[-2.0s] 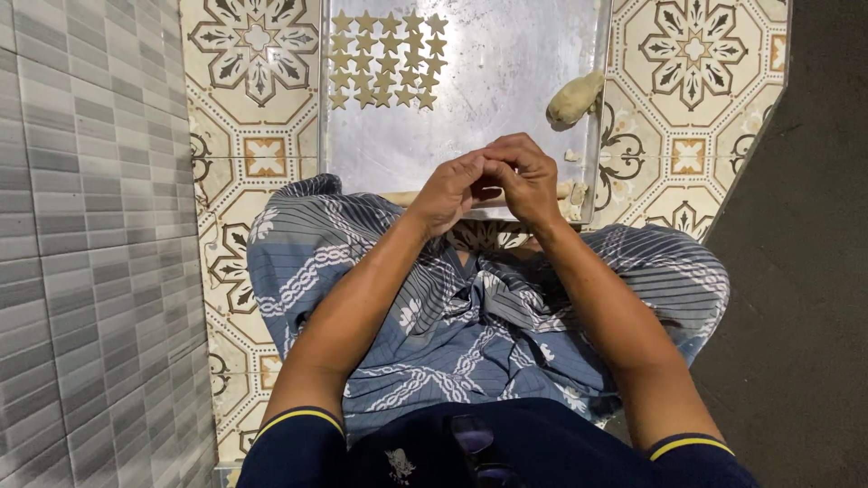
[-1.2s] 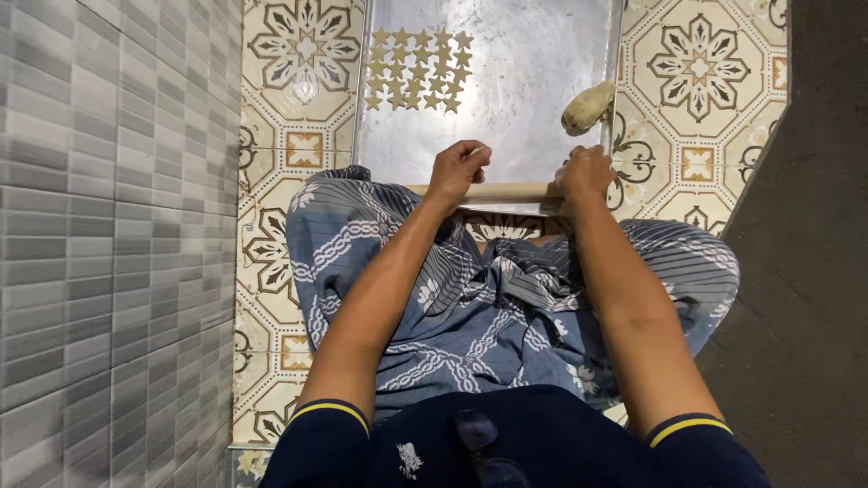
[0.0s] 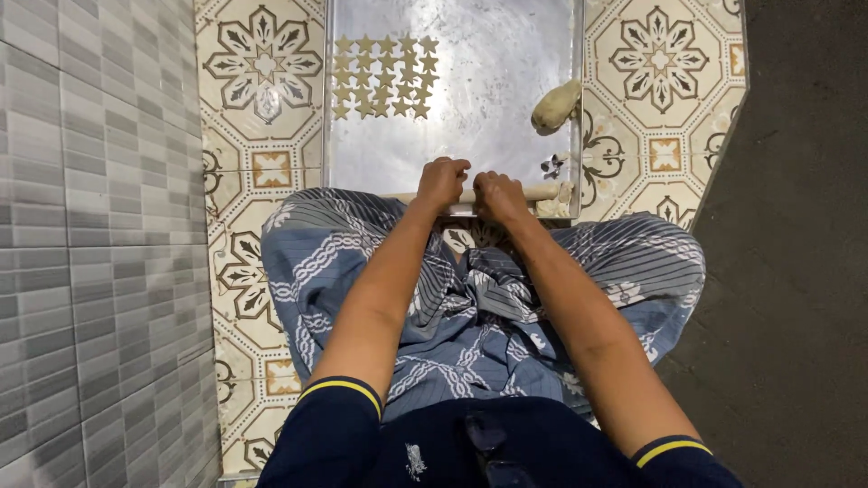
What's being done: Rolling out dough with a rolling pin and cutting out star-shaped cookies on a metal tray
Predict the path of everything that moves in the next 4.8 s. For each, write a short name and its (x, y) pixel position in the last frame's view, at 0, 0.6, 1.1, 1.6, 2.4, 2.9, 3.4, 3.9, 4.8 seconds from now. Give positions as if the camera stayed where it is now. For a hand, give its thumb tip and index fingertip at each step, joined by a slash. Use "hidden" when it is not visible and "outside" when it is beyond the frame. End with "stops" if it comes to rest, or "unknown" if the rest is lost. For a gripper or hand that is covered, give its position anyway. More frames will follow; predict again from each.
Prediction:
wooden rolling pin: (468, 195) (454, 183) (455, 187) (460, 168) (460, 154) (461, 177) (461, 183) (458, 154) (458, 176)
left hand: (461, 176)/(468, 166) (452, 187)/(433, 164) (448, 194)/(432, 176) (438, 146)/(420, 134) (435, 129)/(426, 112) (438, 162)/(422, 150) (440, 167)/(420, 153) (437, 121)/(419, 97) (471, 187)/(438, 138)
right hand: (480, 209)/(478, 183) (485, 194)/(481, 175) (480, 168)/(481, 159) (482, 148)/(489, 124) (490, 130)/(488, 108) (486, 160)/(490, 141) (484, 164)/(492, 144) (485, 117)/(490, 93) (488, 151)/(493, 134)

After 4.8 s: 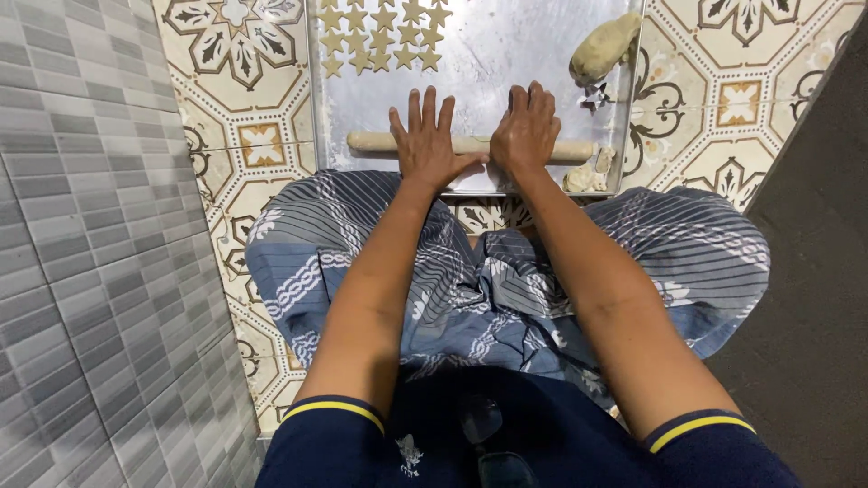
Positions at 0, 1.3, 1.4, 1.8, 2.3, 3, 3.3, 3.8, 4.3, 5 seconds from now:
wooden rolling pin: (471, 146) (471, 150) (471, 159) (470, 167) (471, 169) (463, 148) (466, 141) (466, 111) (467, 98) (465, 139)
small piece of dough: (480, 141) hidden hidden hidden (486, 122) (484, 121) (484, 121) (484, 121) (483, 118) (481, 139)
left hand: (486, 158)/(448, 98) (466, 157)/(448, 150) (464, 160)/(450, 148) (459, 162)/(461, 148) (457, 178)/(460, 157) (457, 161)/(456, 137) (470, 138)/(456, 117) (461, 78)/(447, 52) (459, 60)/(452, 32) (464, 136)/(444, 129)
right hand: (507, 114)/(514, 91) (505, 125)/(514, 125) (495, 135)/(501, 127) (471, 154)/(475, 140) (485, 126)/(494, 107) (501, 126)/(507, 127) (505, 108)/(510, 97) (510, 64)/(510, 38) (510, 36)/(514, 22) (522, 106)/(525, 91)

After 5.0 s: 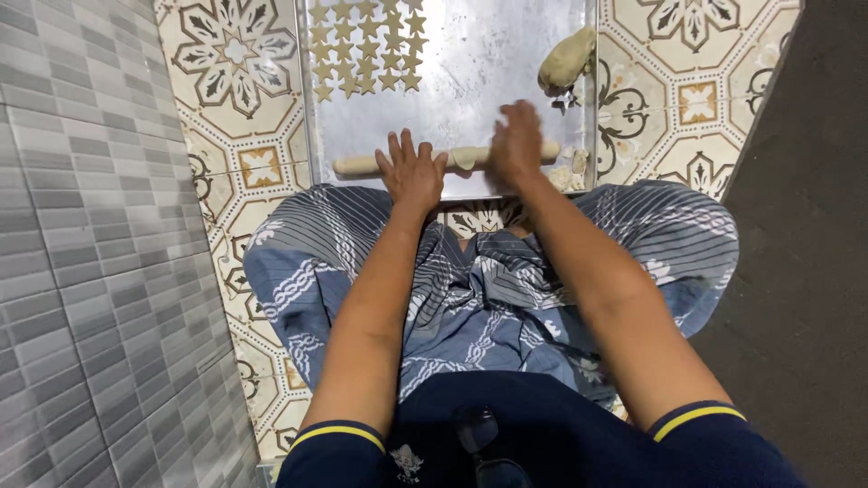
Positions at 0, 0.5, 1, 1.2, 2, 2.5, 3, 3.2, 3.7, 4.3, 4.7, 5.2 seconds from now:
wooden rolling pin: (446, 159) (446, 161) (433, 158) (429, 157) (438, 168) (423, 178) (441, 155) (445, 145) (445, 128) (448, 113) (446, 124) (446, 144)
metal star cookie cutter: (564, 98) (557, 122) (491, 187) hidden hidden hidden hidden hidden (522, 184) stops
small piece of dough: (464, 161) (466, 160) (465, 149) (462, 146) (463, 143) (470, 136) (470, 136) (470, 136) (470, 136) (470, 136) (470, 136) (472, 148)
left hand: (445, 155)/(426, 152) (449, 173)/(431, 152) (447, 163)/(433, 144) (450, 166)/(434, 144) (433, 170)/(440, 154) (424, 186)/(425, 171) (451, 170)/(442, 147) (456, 137)/(436, 128) (439, 107)/(425, 91) (432, 83)/(424, 58) (438, 107)/(425, 85) (445, 135)/(429, 122)
right hand: (496, 125)/(498, 112) (559, 126)/(557, 118) (494, 173)/(497, 161) (465, 160)/(459, 143) (465, 128)/(466, 130) (494, 137)/(499, 132) (496, 129)/(500, 124) (500, 115)/(500, 110) (499, 85)/(498, 79) (504, 59)/(497, 32) (501, 72)/(502, 65) (506, 119)/(506, 99)

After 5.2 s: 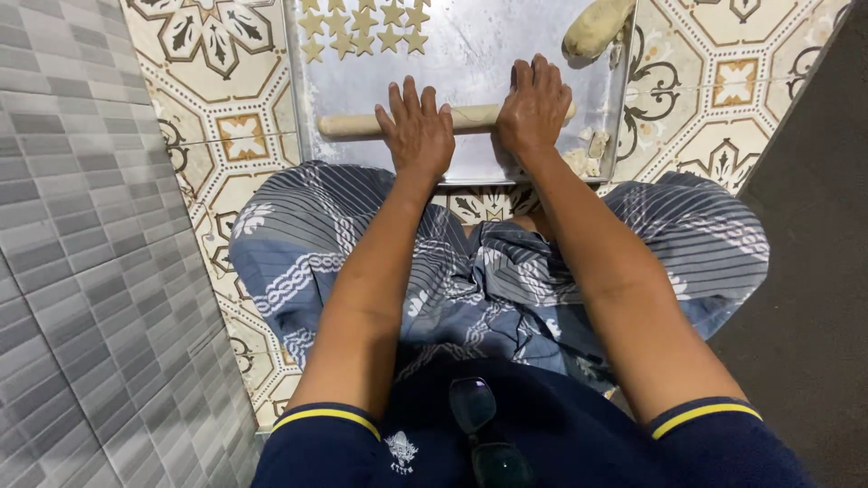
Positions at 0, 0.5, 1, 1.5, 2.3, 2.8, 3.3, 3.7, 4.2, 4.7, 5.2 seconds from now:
wooden rolling pin: (446, 119) (445, 123) (444, 114) (443, 102) (448, 103) (445, 96) (448, 94) (446, 96) stops
small piece of dough: (475, 118) (474, 119) (478, 115) (475, 116) hidden hidden (465, 110) (462, 111) (457, 110) (464, 95) (461, 95)
left hand: (445, 109)/(427, 91) (460, 125)/(430, 93) (469, 104)/(425, 77) (471, 71)/(413, 49) (467, 115)/(433, 55) (463, 112)/(422, 57) (476, 126)/(465, 122) (462, 114)/(467, 121) (492, 155)/(467, 118) (495, 150)/(468, 113) (465, 124)/(457, 106)
right hand: (515, 92)/(517, 68) (488, 124)/(500, 84) (481, 105)/(501, 71) (481, 74)/(507, 48) (472, 73)/(477, 42) (471, 62)/(477, 25) (474, 60)/(479, 20) (475, 62)/(483, 24) (471, 57)/(478, 17) unknown

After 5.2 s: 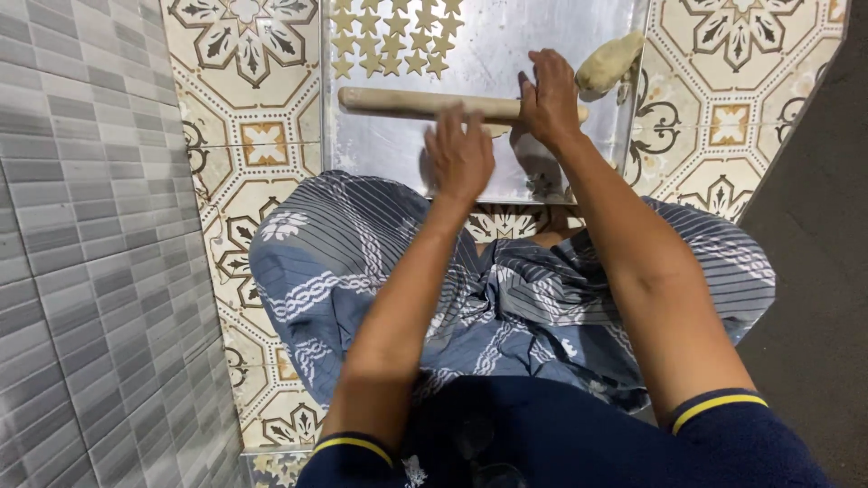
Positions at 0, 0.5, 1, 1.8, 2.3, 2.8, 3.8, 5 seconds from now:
wooden rolling pin: (462, 107) (463, 97) (466, 108) (459, 131) (455, 140) (444, 142) (469, 151) (469, 151)
metal star cookie cutter: (540, 184) (540, 184) hidden hidden (527, 162) (503, 116) (487, 102) (491, 100)
left hand: (485, 134)/(479, 116) (450, 104)/(442, 82) (453, 114)/(443, 97) (450, 140)/(439, 116) (451, 142)/(452, 127) (464, 146)/(459, 133) (473, 108)/(476, 96) (476, 101)/(479, 95)
right hand: (527, 82)/(530, 54) (524, 82)/(533, 50) (518, 89)/(533, 61) (510, 124)/(527, 96) (525, 167)/(542, 160) (508, 130)/(509, 107) (494, 104)/(498, 92) (504, 102)/(505, 94)

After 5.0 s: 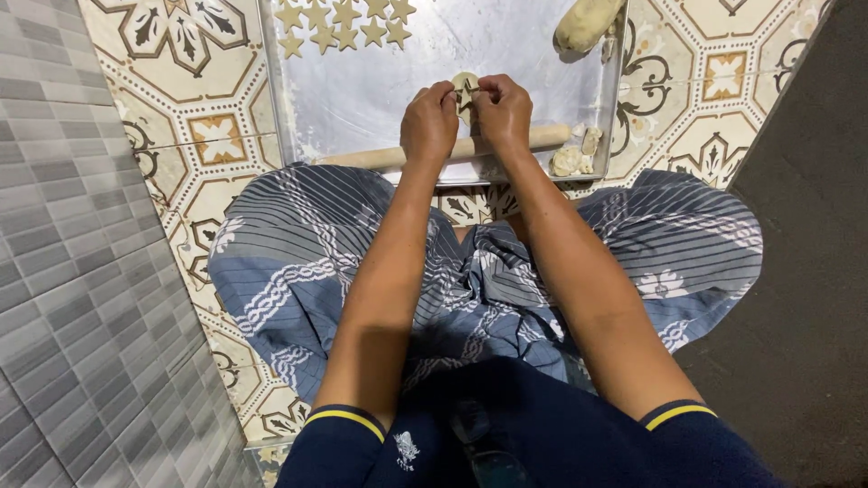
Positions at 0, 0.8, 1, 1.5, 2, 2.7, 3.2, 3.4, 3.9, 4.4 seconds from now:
left hand: (450, 97)/(452, 90) (451, 90)/(450, 92) (454, 91)/(452, 95) (447, 89)/(446, 92) (379, 70)/(397, 73) (381, 73)/(396, 74) (390, 69)/(402, 73) (412, 77)/(414, 79) (427, 86)/(425, 87) (417, 85)/(419, 84)
right hand: (479, 96)/(479, 87) (480, 90)/(482, 86) (479, 91)/(479, 93) (482, 90)/(481, 90) (419, 8)/outside (407, 34)/outside (429, 25)/outside (487, 35)/(489, 19) (459, 105)/(469, 83) (459, 107)/(467, 92)

